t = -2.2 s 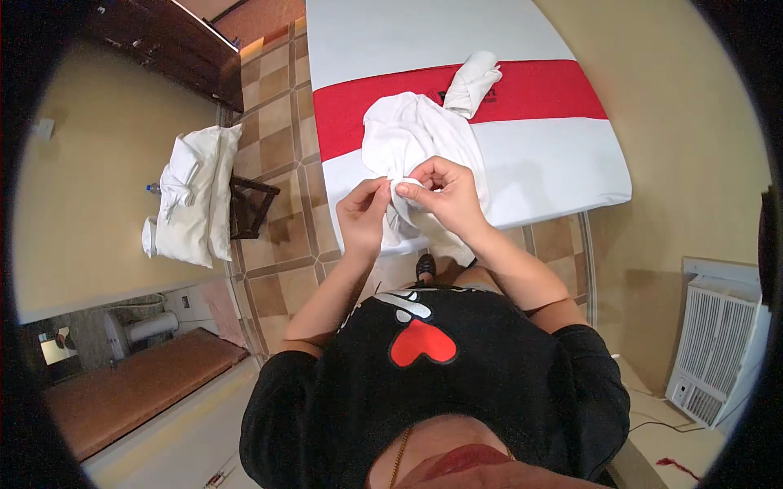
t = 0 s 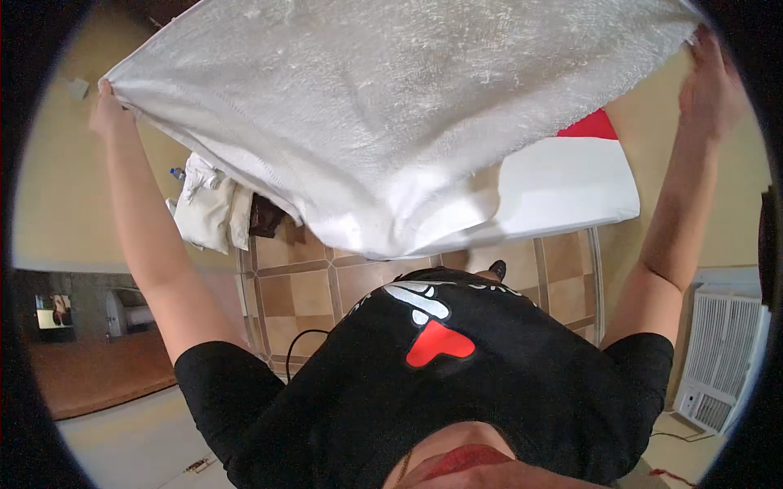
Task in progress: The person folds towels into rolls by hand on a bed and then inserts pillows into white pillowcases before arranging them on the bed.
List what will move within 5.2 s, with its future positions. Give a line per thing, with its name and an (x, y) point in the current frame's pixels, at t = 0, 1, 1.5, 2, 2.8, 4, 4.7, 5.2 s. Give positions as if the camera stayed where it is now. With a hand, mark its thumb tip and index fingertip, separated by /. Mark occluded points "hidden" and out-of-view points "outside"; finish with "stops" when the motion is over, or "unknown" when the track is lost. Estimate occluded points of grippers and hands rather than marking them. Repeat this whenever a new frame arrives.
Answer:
white bath towel: (398, 110) (434, 120) (479, 49) (467, 194) (462, 175) (465, 207) (522, 164) (595, 87)
left hand: (107, 85)/(110, 86) (211, 27)/(212, 32) (142, 135)/(150, 120) (352, 279)/(356, 275) (399, 282)/(401, 282) (491, 182)/(494, 175) (481, 108)/(490, 106) (551, 55)/(544, 52)

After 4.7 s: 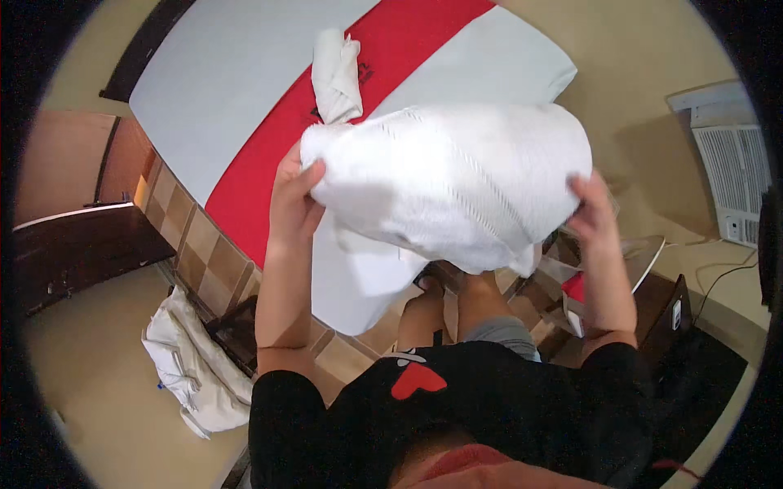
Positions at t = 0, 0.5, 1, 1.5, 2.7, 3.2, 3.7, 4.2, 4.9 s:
white bath towel: (443, 183) outside (458, 76) (456, 95) (466, 100) (453, 45) (469, 97) stops
left hand: (320, 160)/(331, 130) outside (426, 171)/(404, 152) (419, 198)/(414, 190) (464, 175)/(459, 140) (466, 118)/(453, 98) (492, 138)/(475, 111) (454, 122)/(447, 127) (474, 144)/(450, 127)
right hand: (574, 178)/(554, 152) outside (515, 141)/(524, 129) (518, 156)/(519, 138) (478, 129)/(481, 121) (452, 84)/(445, 64) (485, 148)/(480, 149) (475, 117)/(466, 99) (444, 97)/(459, 104)

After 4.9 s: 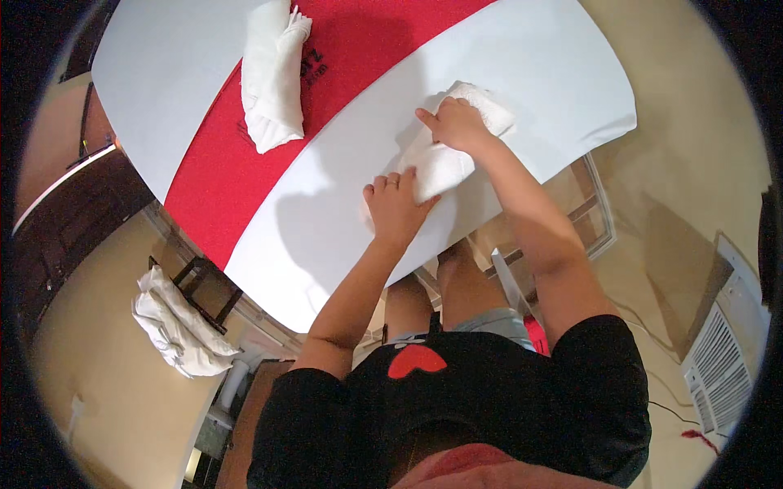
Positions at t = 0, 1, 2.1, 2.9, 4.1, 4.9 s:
white bath towel: (440, 153) (443, 145) (324, 35) (323, 28) stops
rolled white towel: (274, 77) (274, 77) (270, 70) (277, 55) stops
cream pillow: (175, 333) (175, 333) (175, 333) (175, 333) (162, 330) (53, 261)
cream pillow: (193, 312) (193, 312) (193, 312) (193, 312) (198, 350) (79, 295)
white pillowcase: hidden hidden hidden (171, 361) (159, 354) (73, 320)
white linen bundle: hidden hidden hidden (156, 344) (152, 333) (43, 297)
left hand: (437, 199)/(412, 168) (439, 199)/(401, 145) (243, 130)/(265, 122) (350, 357)/(342, 342) (171, 352)/(167, 350) (63, 311)/(59, 305)
right hand: (417, 116)/(442, 118) (467, 189)/(457, 170) (322, 86)/(343, 42) (337, 298)/(326, 290) (167, 314)/(169, 311) (50, 272)/(48, 259)

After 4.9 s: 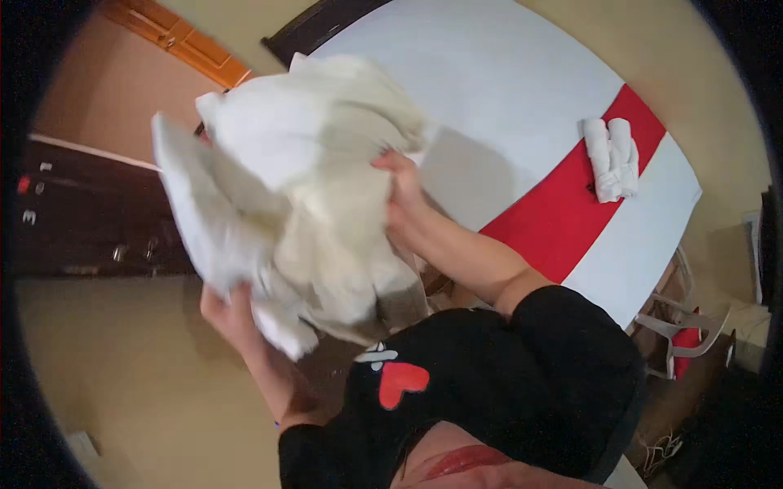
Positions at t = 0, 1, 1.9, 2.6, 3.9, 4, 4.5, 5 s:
cream pillow: (318, 177) (400, 46) stops
cream pillow: (355, 269) (406, 102) stops
white pillowcase: (269, 312) (377, 36) (509, 96) (549, 81) (513, 129) (541, 120) (516, 86) (490, 103)
white linen bundle: (208, 208) (421, 49) (414, 46) (545, 136) (528, 199) stops
left hand: (239, 279)/(231, 262) (381, 72)/(393, 54) (393, 60)/(399, 46) (462, 82)/(488, 72) (489, 72)/(495, 82) (497, 55)/(506, 63) (528, 46)/(536, 65) (501, 64)/(502, 63)
right hand: (375, 166)/(348, 154) (441, 102)/(441, 106) (528, 144)/(554, 142) (594, 194)/(635, 216) (639, 177)/(649, 165) (669, 195)/(682, 178) (529, 71)/(558, 67) (510, 41)/(515, 58)

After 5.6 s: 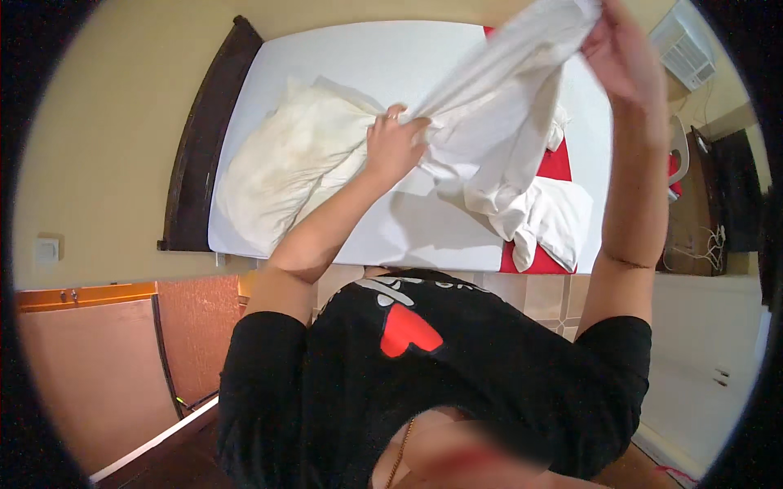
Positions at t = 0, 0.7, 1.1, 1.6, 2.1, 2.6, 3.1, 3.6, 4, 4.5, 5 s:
cream pillow: (290, 159) (290, 159) (290, 159) (290, 159) (290, 159) (248, 120) (277, 129) (248, 190) (231, 195) (217, 155) (219, 139)
white pillowcase: (502, 110) (387, 75) (214, 133) (231, 196) (245, 186) (191, 200) (221, 216) (186, 173) (209, 187) (207, 116) (214, 86)
left hand: (411, 140)/(423, 120) (227, 82)/(242, 72) (78, 183)/(66, 159) (241, 275)/(233, 266) (262, 175)/(267, 169) (159, 212)/(159, 207) (205, 171)/(209, 171) (172, 160)/(186, 161) (203, 159)/(207, 166) (200, 149)/(186, 134) (179, 118)/(170, 111)

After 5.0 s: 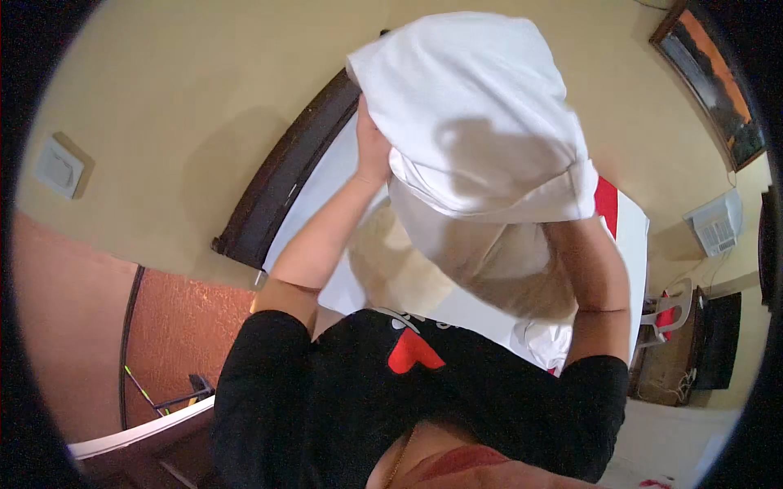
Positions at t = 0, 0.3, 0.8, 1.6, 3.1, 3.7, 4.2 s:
cream pillow: (483, 202) (499, 203) (461, 177) (518, 214) (457, 219) (321, 370) (255, 396)
white pillowcase: (471, 116) (505, 110) (469, 121) (534, 178) (435, 195) (325, 274) (265, 380)
left hand: (407, 114)/(388, 89) (394, 186)/(384, 180) (336, 199)/(336, 188) (501, 277)/(490, 268) (460, 229)/(448, 223) (315, 393)/(316, 381) (243, 337)/(241, 335)
right hand: (512, 153)/(526, 127) (517, 163)/(533, 140) (492, 159)/(511, 139) (486, 181)/(506, 159) (401, 253)/(402, 229) (292, 229)/(292, 214) (250, 373)/(247, 365)

